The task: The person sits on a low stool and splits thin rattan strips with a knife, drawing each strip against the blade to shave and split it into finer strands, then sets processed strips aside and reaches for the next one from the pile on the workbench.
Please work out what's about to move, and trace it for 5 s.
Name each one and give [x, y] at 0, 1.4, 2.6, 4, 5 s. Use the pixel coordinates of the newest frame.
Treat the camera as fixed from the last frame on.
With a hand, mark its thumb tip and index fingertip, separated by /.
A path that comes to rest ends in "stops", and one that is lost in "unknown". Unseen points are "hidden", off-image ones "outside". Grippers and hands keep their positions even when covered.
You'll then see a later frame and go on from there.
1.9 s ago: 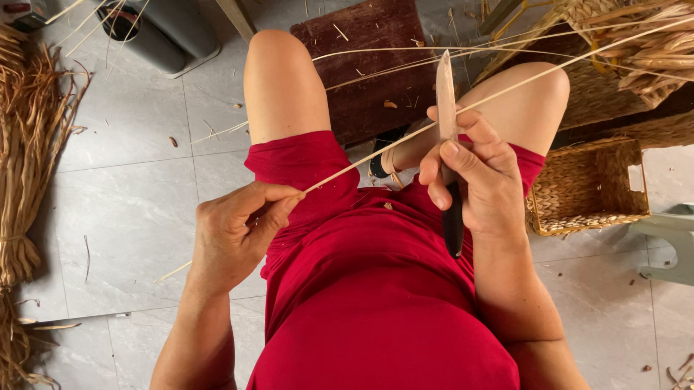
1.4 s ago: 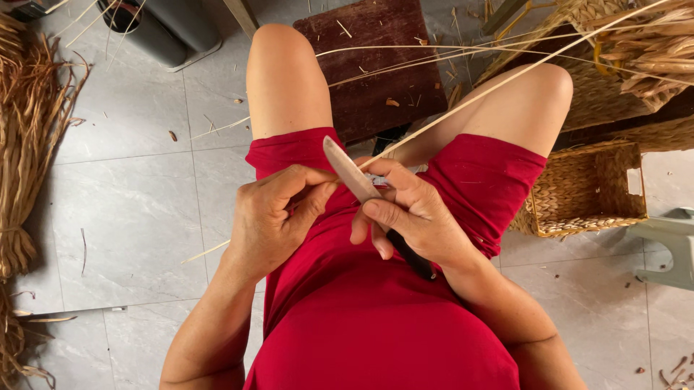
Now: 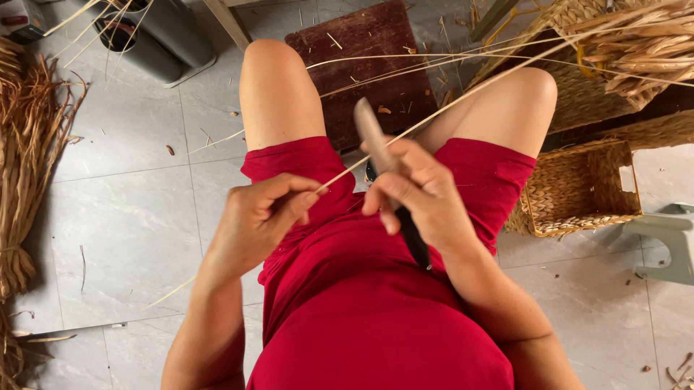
black-handled knife: [391, 184] [436, 157] [458, 142] [511, 127] [407, 177]
thin rattan strip: [418, 126] [403, 131] [411, 129] [428, 125] [420, 121]
left hand: [311, 195]/[317, 189] [276, 206]/[285, 211] [284, 206]/[291, 215] [231, 221]/[242, 230] [275, 198]/[283, 209]
right hand: [385, 174]/[372, 149] [435, 140]/[425, 113] [458, 125]/[447, 97] [515, 102]/[512, 78] [395, 162]/[381, 138]

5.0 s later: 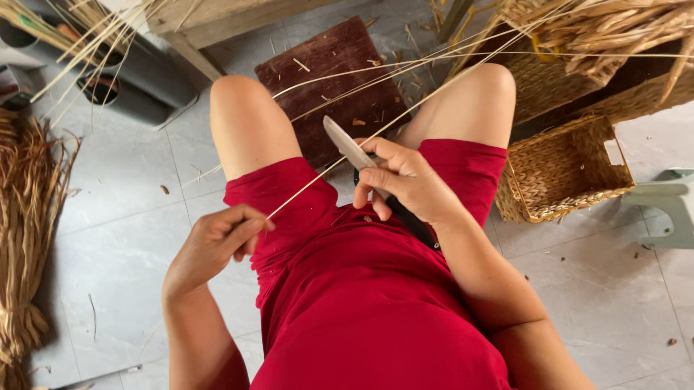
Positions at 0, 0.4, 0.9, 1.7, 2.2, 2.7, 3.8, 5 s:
black-handled knife: [380, 182] [409, 155] [407, 153] [380, 179] [417, 151] [401, 161] [560, 112] [494, 40]
thin rattan strip: [385, 128] [382, 135] [383, 135] [396, 118] [393, 110] [392, 123] [415, 117] [387, 62]
left hand: [259, 221]/[269, 230] [272, 212]/[282, 220] [289, 205]/[297, 208] [304, 196]/[316, 203] [299, 201]/[309, 208] [304, 200]/[315, 207] [244, 221]/[254, 213] [283, 69]/[287, 69]
right hand: [365, 170]/[349, 149] [393, 143]/[381, 121] [391, 144]/[381, 118] [373, 169]/[360, 136] [402, 143]/[392, 110] [387, 149]/[373, 129] [566, 81]/[569, 54] [493, 9]/outside

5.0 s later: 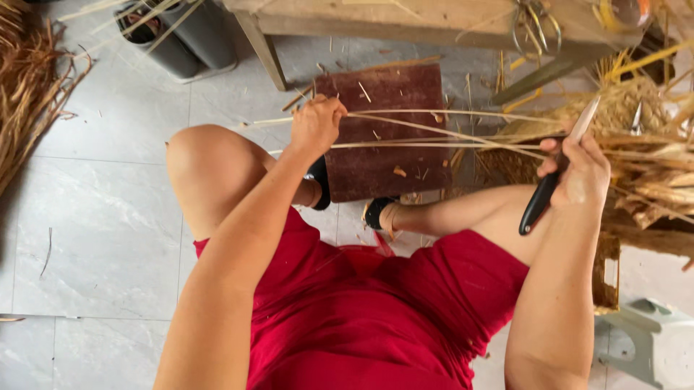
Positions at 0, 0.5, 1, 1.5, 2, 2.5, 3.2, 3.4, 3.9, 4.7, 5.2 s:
black-handled knife: [558, 165] [559, 156] [537, 154] [546, 154] [579, 167] [588, 171] [583, 179] [577, 166] [555, 132] [547, 130] [536, 144]
thin rattan strip: [445, 132] [448, 134] [440, 147] [453, 149] [480, 149] [481, 151] [490, 151] [462, 148] stops
left hand: [343, 108]/[347, 109] [340, 122]/[346, 121] [362, 131]/[363, 120] [401, 156]/[411, 130] [416, 152]/[426, 139] [420, 155]/[426, 144] [435, 131]/[442, 107] [411, 35]/[415, 16] outside outside outside
right hand: [570, 138]/[567, 121] [574, 128]/[574, 121] [550, 126]/[552, 113] [576, 135]/[585, 122] [622, 153]/[623, 142] [629, 154]/[625, 153] [624, 162]/[624, 158] [617, 148]/[616, 139] [577, 107]/[577, 96] [566, 103]/[563, 92] [583, 116]/[555, 106]

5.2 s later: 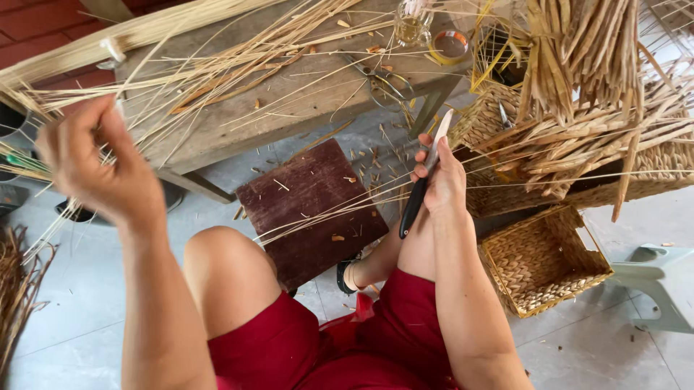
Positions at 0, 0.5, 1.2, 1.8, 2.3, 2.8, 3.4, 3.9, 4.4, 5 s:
black-handled knife: [426, 173] [424, 181] [337, 375] [346, 323] outside [348, 367] outside outside outside outside
thin rattan strip: [125, 85] [5, 280] [252, 265] [276, 318] [302, 292] [318, 300] [316, 287] [327, 300] [334, 294] [382, 348]
left hand: [105, 103]/[104, 99] outside [172, 366]/[164, 364] [212, 380]/[206, 376] [237, 364]/[233, 350] [259, 361]/[257, 349] [262, 349]/[260, 336] [273, 358]/[274, 346] [277, 355]/[278, 337] [259, 385]/[268, 369]
right hand: [446, 139]/[423, 139] [441, 144]/[417, 142] [326, 368]/[359, 270] [330, 309]/[322, 261] outside [345, 369]/[338, 274] outside [359, 368]/[328, 286] outside/[281, 359] outside/[381, 358]

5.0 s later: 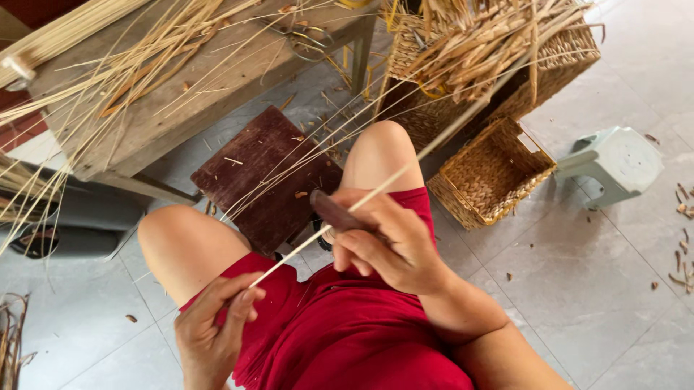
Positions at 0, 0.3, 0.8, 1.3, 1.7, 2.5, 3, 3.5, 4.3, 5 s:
black-handled knife: [358, 227] [490, 188] [366, 210] [363, 209] [329, 252] [361, 203] [338, 238] [331, 254] [393, 187] [340, 245]
thin rattan strip: [342, 216] [412, 216] [327, 187] [331, 186] [314, 209] [311, 209] [316, 196] [324, 186] [323, 174] [313, 193]
left hand: [249, 291]/[253, 277] [226, 322]/[230, 311] [240, 301]/[241, 290] [249, 297]/[253, 290] [264, 278]/[266, 273] [252, 293]/[253, 292] [255, 286]/[256, 284] [280, 255]/[283, 242] [261, 255]/[265, 247] [256, 252]/[255, 246]
right hand: [346, 231]/[330, 200] [486, 198]/[482, 181] [341, 190]/[337, 186] [347, 190]/[331, 175] [312, 240]/[298, 222] [347, 181]/[335, 167] [320, 224]/[308, 206] [310, 246]/[298, 230] [376, 156]/[378, 116] [321, 240]/[300, 204]

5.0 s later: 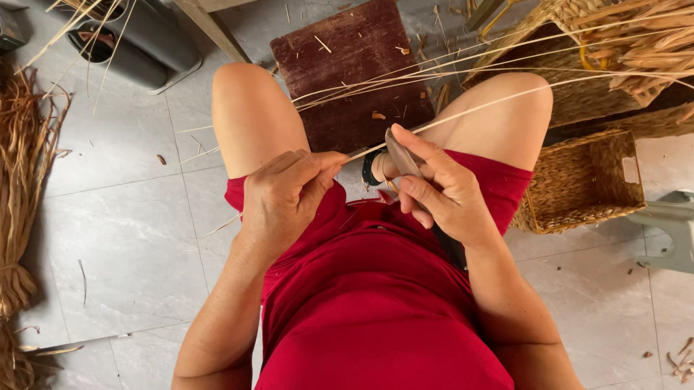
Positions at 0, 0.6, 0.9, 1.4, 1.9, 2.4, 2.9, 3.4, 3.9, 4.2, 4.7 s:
black-handled knife: [424, 197] [407, 209] [421, 201] [376, 231] [421, 193] [407, 198] [423, 193] [419, 188] [364, 239] [373, 245] [359, 249]
thin rattan strip: [428, 126] [420, 116] [418, 132] [428, 134] [420, 124] [419, 131] [423, 125] [420, 127] [424, 123] [407, 109] [402, 89]
left hand: [338, 165]/[341, 157] [333, 165]/[336, 156] [330, 169]/[332, 158] [343, 172]/[346, 160] [330, 171]/[330, 160] [328, 168]/[332, 154] [331, 164]/[333, 151] [323, 161]/[327, 149] [348, 166]/[353, 157] [332, 165]/[351, 159] [338, 149]/[351, 157]
right hand: [404, 181]/[402, 131] [389, 187]/[401, 130] [400, 193]/[413, 120] [361, 243]/[338, 206] [401, 186]/[415, 116] [385, 202]/[372, 162] [406, 188]/[412, 123] [403, 191]/[386, 153] [355, 249]/[328, 217] [376, 255]/[345, 229] [357, 261]/[325, 238]

